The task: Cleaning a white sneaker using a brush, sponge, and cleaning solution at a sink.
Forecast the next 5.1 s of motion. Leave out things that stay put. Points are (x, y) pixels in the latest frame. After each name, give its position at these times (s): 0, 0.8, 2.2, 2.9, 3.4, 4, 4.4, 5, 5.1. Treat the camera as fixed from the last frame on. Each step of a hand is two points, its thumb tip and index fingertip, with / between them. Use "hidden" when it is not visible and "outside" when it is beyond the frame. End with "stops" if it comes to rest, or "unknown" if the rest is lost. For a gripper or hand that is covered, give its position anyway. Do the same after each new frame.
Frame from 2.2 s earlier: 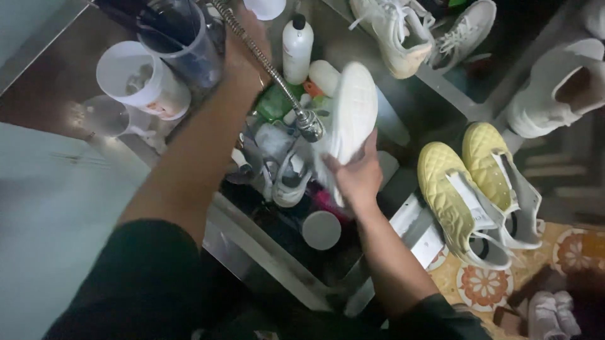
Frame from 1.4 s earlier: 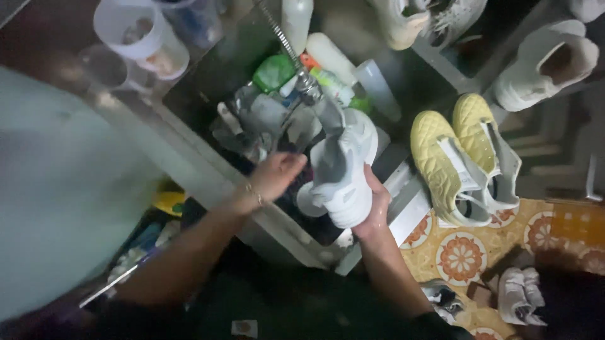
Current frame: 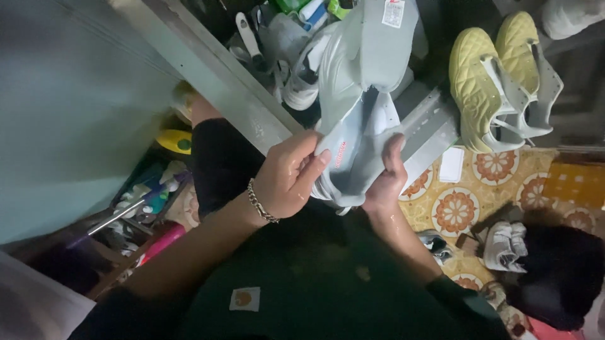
white sneaker: (359, 109) (358, 116) (346, 106) (285, 94) (205, 66) (182, 67) (189, 69) (173, 38) (177, 39)
green toothbrush: hidden hidden hidden hidden hidden hidden hidden (296, 18) (290, 3)
left hand: (330, 151)/(330, 152) (319, 153)/(321, 139) (338, 148)/(338, 152) (241, 98)/(238, 93) (157, 69)/(165, 69) (133, 93)/(130, 82) (138, 81)/(134, 68) (188, 123)/(108, 25) (187, 111)/(109, 33)
right hand: (408, 136)/(364, 116) (383, 138)/(384, 109) (368, 138)/(369, 101) (331, 126)/(337, 88) (345, 79)/(348, 82) (271, 20)/(271, 17) (262, 39)/(259, 19) (311, 23)/(317, 26) (303, 15)/(310, 9)

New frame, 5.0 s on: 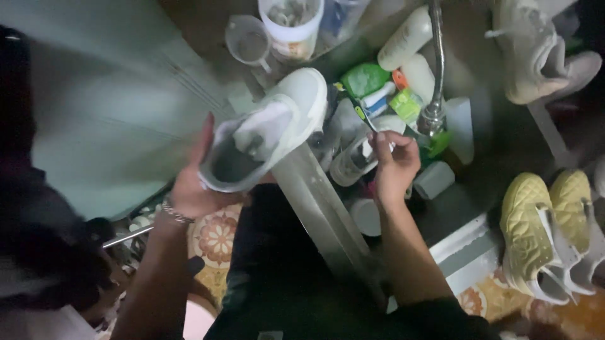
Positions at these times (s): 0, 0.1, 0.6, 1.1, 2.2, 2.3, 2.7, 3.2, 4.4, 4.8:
green toothbrush: (371, 125) (371, 116) (270, 49) (258, 51) (341, 121) (343, 121) (327, 122) (265, 48) (322, 108) (340, 134)
left hand: (257, 204)/(218, 111) (256, 189)/(214, 113) (264, 183)/(227, 120) (259, 159)/(228, 131) (254, 182)/(230, 126) (254, 183)/(229, 127) (258, 183)/(229, 128) (258, 187)/(233, 129) (260, 183)/(228, 126) (258, 184)/(228, 130)
right hand: (383, 133)/(388, 136) (381, 130)/(388, 126) (289, 64)/(277, 55) (285, 63)/(280, 60) (349, 134)/(351, 135) (352, 135)/(354, 134) (342, 142)/(338, 136) (292, 72)/(293, 73) (332, 125)/(331, 119) (350, 150)/(350, 147)

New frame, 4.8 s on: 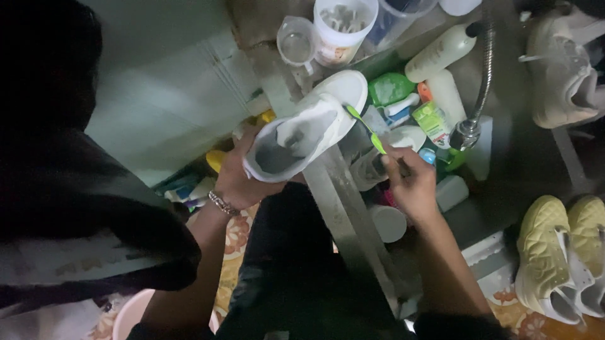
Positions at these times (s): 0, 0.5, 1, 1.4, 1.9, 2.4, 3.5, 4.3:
green toothbrush: (374, 140) (342, 116) (336, 123) (327, 46) (303, 43) (386, 122) (359, 120) (359, 109)
left hand: (288, 180)/(264, 124) (292, 179)/(272, 121) (294, 176)/(275, 118) (248, 121)/(219, 119) (268, 63)/(235, 67) (293, 177)/(268, 119) (292, 175)/(270, 112) (288, 178)/(266, 119)
right hand: (383, 156)/(382, 153) (365, 116)/(357, 118) (361, 120)/(349, 123) (343, 60)/(345, 60) (307, 22)/(312, 36) (399, 136)/(394, 139) (360, 144)/(360, 145) (377, 120)/(374, 121)

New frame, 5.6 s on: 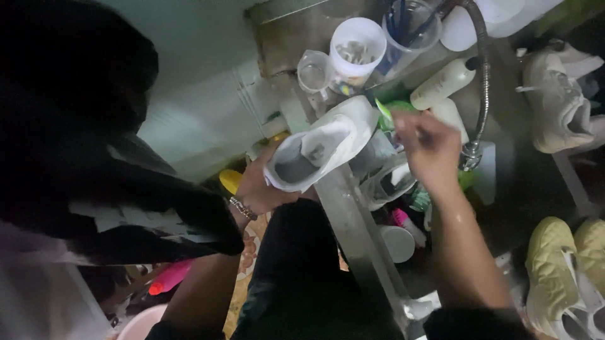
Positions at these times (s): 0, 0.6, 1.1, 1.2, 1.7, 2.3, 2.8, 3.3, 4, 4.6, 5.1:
white sneaker: (322, 144) (333, 146) (338, 145) (339, 146) (355, 153) (443, 209) (455, 157) (463, 176) stops
white sneaker: (389, 182) (389, 182) (389, 182) (389, 182) (389, 182) (389, 182) (394, 189) (473, 220) (485, 242) (494, 238) (549, 229)
green toothbrush: (384, 110) (363, 125) (375, 127) (374, 143) (375, 157) hidden hidden hidden hidden hidden hidden
left hand: (308, 190)/(291, 140) (301, 190)/(286, 136) (301, 192)/(285, 137) (300, 193)/(285, 138) (300, 191)/(282, 141) (380, 212)/(325, 177) (427, 163)/(395, 140) (426, 196)/(389, 170) (428, 199)/(423, 190) (418, 198)/(420, 187) (437, 193)/(433, 176)
right hand: (394, 117)/(389, 120) (378, 137)/(374, 129) (388, 145)/(383, 144) (387, 156)/(382, 156) (385, 175)/(381, 172) (412, 207)/(425, 205) (388, 188)/(391, 188) (431, 231)/(428, 227) (438, 245)/(437, 210) (450, 209)/(448, 207) (479, 207)/(509, 203)

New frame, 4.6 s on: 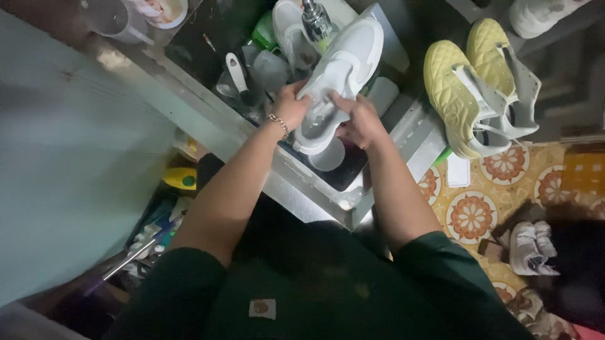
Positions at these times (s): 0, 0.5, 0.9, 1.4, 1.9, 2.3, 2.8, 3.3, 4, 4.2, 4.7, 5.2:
white sneaker: (337, 85) (375, 44) (360, 70) (355, 62) (271, 111) (268, 146) (249, 139) (241, 144) (308, 125) (317, 128) (324, 121) (324, 120)
pink scrub brush: (330, 129) (330, 129) (330, 129) (330, 129) (330, 129) (330, 129) (333, 123) (340, 128) (354, 141) (351, 143) (349, 146) (324, 171)
left hand: (313, 95)/(315, 83) (323, 79)/(317, 65) (326, 87)/(321, 87) (320, 119)/(311, 107) (234, 155)/(217, 155) (210, 166)/(213, 163) (247, 146)/(236, 146) (251, 152)/(250, 153) (303, 129)/(318, 129) (305, 123)/(321, 128) (293, 113)/(317, 133) (290, 117)/(324, 118)
right hand: (323, 85)/(344, 89) (368, 71)/(394, 51) (367, 77)/(372, 59) (349, 76)/(356, 80) (343, 126)/(349, 117) (338, 136)/(347, 133) (336, 125)/(347, 120) (322, 157)/(326, 142) (342, 160)/(362, 130) (331, 166)/(342, 137) (325, 168)/(335, 145) (315, 185)/(319, 161)

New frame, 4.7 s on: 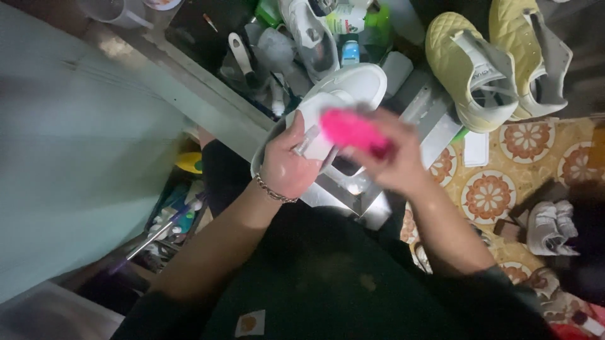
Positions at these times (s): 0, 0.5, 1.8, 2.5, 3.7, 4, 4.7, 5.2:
white sneaker: (321, 115) (322, 112) (317, 115) (317, 118) (296, 106) (294, 106) (302, 109) (305, 107)
pink scrub brush: (354, 132) (329, 159) (335, 145) (354, 119) (326, 134) (323, 136) (364, 87) (353, 100)
left hand: (295, 101)/(320, 121) (293, 104)/(328, 104) (291, 107)/(328, 101) (297, 108)/(328, 106) (257, 102)/(277, 97) (257, 102)/(280, 90) (264, 83)/(283, 78) (269, 79)/(289, 72)
right hand: (330, 156)/(340, 132) (319, 174)/(323, 149) (330, 157)/(334, 131) (328, 142)/(343, 120) (325, 147)/(332, 142) (323, 150)/(330, 145) (340, 109)/(358, 97) (338, 120)/(353, 105)

